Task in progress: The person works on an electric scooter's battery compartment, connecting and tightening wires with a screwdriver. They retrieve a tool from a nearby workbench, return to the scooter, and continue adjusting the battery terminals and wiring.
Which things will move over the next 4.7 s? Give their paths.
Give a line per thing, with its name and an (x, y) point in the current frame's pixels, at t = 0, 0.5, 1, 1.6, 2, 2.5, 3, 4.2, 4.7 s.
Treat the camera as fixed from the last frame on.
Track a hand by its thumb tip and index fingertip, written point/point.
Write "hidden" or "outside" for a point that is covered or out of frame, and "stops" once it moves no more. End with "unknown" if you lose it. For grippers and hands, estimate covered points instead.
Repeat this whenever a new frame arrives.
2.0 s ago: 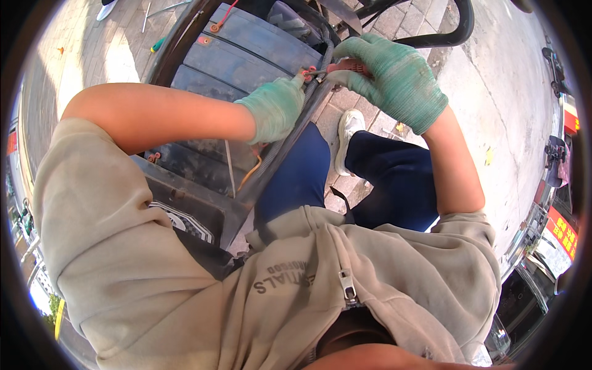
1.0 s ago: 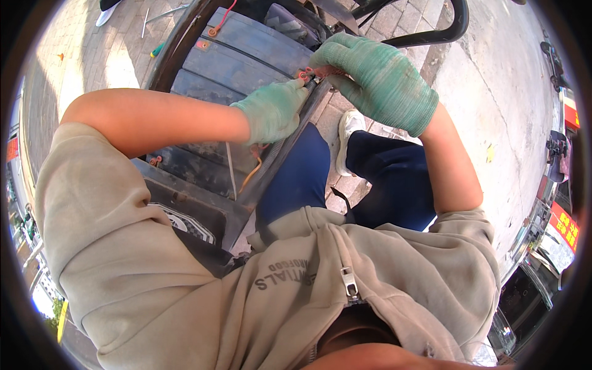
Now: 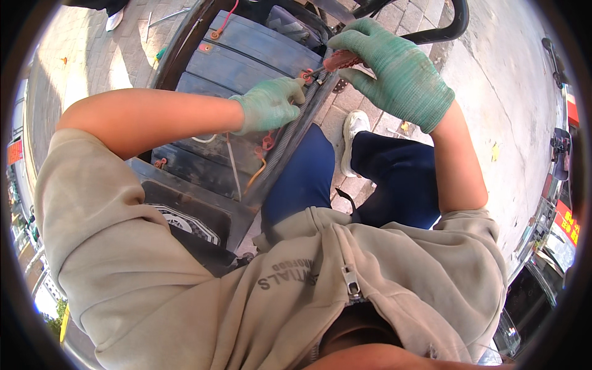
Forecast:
red-handled screwdriver: (333, 63) (330, 68) (321, 71) (321, 72) (324, 72) (317, 70) (326, 65) (331, 77) (318, 76)
long orange battery wire: (230, 150) (238, 112) (264, 132) (236, 136) (228, 127) (230, 109) (247, 117) stops
left hand: (292, 109)/(299, 98) (278, 84)/(289, 89) (282, 110)/(295, 109) (286, 101)/(292, 102) (278, 100)/(287, 96) (275, 94)/(294, 91) (269, 102)/(298, 91) (272, 106)/(290, 93) (272, 107)/(294, 93)
right hand: (342, 70)/(338, 47) (340, 68)/(336, 48) (335, 75)/(328, 55) (338, 78)/(338, 61) (338, 75)/(335, 60) (330, 76)/(325, 60) (346, 70)/(344, 54) (350, 96)/(356, 82) (344, 90)/(328, 79)

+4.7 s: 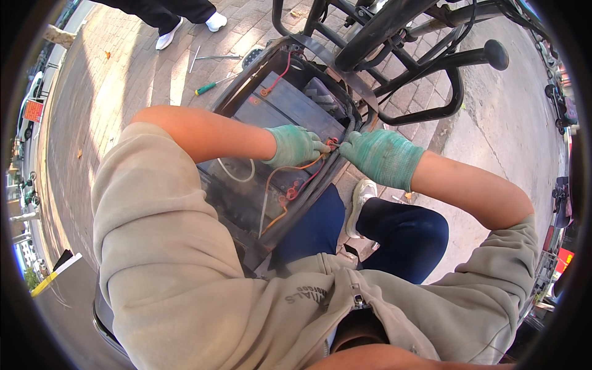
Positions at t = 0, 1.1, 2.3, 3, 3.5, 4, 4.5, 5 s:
red-handled screwdriver: (342, 144) (344, 139) (357, 139) (352, 140) (353, 133) (345, 135) (352, 140) (359, 144)
long orange battery wire: (277, 170) (277, 163) (270, 186) (305, 200) (278, 195) (262, 183) (271, 169) (271, 169)
left hand: (300, 164)/(319, 155) (298, 153)/(310, 153) (283, 174)/(287, 166) (290, 196)/(297, 196) (289, 195)/(311, 188) (293, 183)/(300, 178) (281, 111)/(283, 105) (245, 28)/(245, 24)
right hand: (361, 158)/(350, 147) (360, 141)/(367, 141) (358, 145)/(362, 132) (359, 148)/(349, 137) (359, 135)/(359, 131) (353, 131)/(358, 128) (362, 153)/(360, 152) (367, 153)/(371, 151)

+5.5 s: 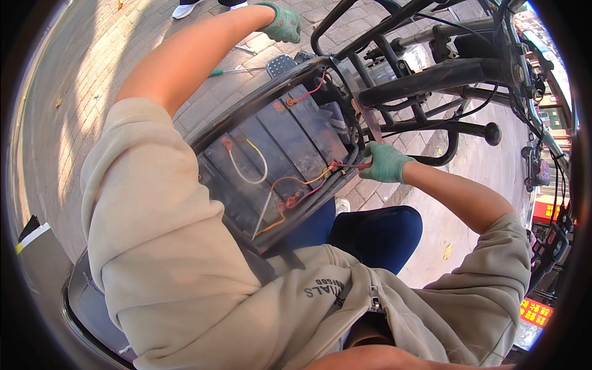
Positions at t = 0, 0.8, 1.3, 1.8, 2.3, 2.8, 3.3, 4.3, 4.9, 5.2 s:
red-handled screwdriver: (361, 166) (359, 162) (350, 167) (358, 161) (367, 153) (372, 307) hidden hidden (345, 275) (417, 250)
short red battery lead wire: (313, 91) (311, 89) (310, 88) (307, 93) (310, 105) hidden hidden (278, 68) (300, 88) (307, 99)
left hand: (295, 42)/(291, 41) (323, 97)/(329, 84) (337, 53)/(331, 59) (336, 86)/(333, 82) (319, 96)/(318, 94) (296, 95)/(299, 97) (285, 92)/(289, 93) (261, 90)/(264, 91) (285, 84)/(299, 77) (279, 103)/(287, 97)
right hand: (362, 165)/(366, 158) (364, 162)/(366, 160) (363, 175)/(361, 170) (362, 165)/(358, 162) (377, 162)/(372, 153) (371, 308)/(371, 309) (299, 308)/(295, 309) (290, 291)/(288, 290) (344, 276)/(344, 275) (410, 258)/(416, 251)

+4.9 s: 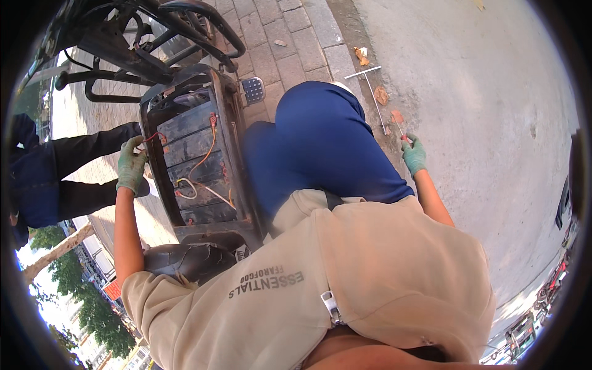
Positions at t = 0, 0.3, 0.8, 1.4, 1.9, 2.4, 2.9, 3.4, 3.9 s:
red-handled screwdriver: (403, 136) (368, 46) (158, 101) (130, 119) (173, 113) (181, 119) (151, 121) (300, 131) (523, 89)
left hand: (145, 151)/(143, 139) (146, 166)/(148, 156) (125, 146)/(125, 140) (125, 164)/(126, 155) (121, 182)/(130, 176) (130, 195)/(132, 182) (138, 184)/(148, 183) (149, 282)/(154, 273) (383, 368)/(392, 339)
right hand: (402, 139)/(405, 136) (372, 64)/(372, 46) (161, 124)/(171, 115) (150, 135)/(148, 130) (183, 126)/(184, 119) (186, 127)/(187, 119) (157, 134)/(159, 126) (300, 149)/(305, 136) (529, 126)/(517, 99)

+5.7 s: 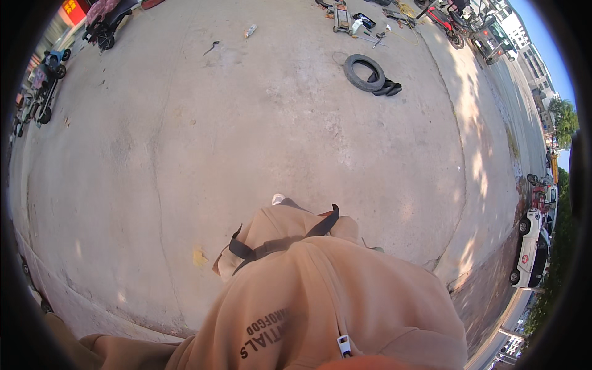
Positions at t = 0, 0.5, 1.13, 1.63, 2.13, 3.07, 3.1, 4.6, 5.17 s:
red-handled screwdriver: hidden (342, 86) (332, 33) outside outside outside outside outside outside
right hand: (364, 247)/(365, 247) (338, 90)/(341, 86) (327, 32)/(329, 35) outside outside outside outside outside outside

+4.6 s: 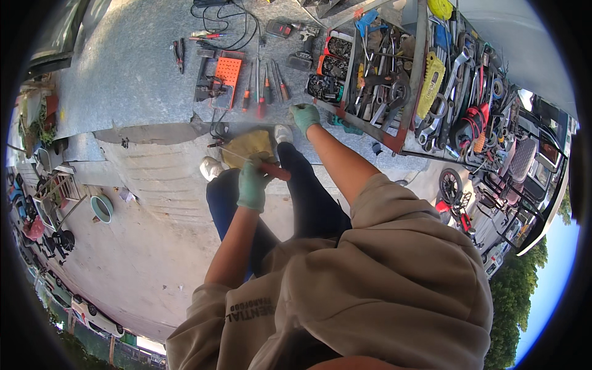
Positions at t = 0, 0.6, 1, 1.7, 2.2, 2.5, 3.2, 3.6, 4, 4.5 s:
red-handled screwdriver: (261, 166) (247, 121) (254, 121) (256, 113) (247, 113) (249, 119) stops
red tray of nuts and washers: (339, 44) (339, 44) (339, 44) (339, 44) (345, 49) (345, 49) (274, 71) (264, 74) stops
left hand: (259, 162)/(265, 157) (249, 117)/(255, 117) (254, 109)/(261, 114) (255, 106)/(262, 110) (246, 109)/(254, 112) (248, 113)/(256, 117) stops
right hand: (288, 106)/(289, 109) (319, 86)/(318, 89) (337, 76)/(337, 76) (337, 60)/(331, 63) (338, 54)/(332, 47) (343, 55)/(340, 48) (276, 92)/(272, 93) (265, 91)/(263, 98) (258, 77)/(260, 67) (259, 79)/(262, 67)

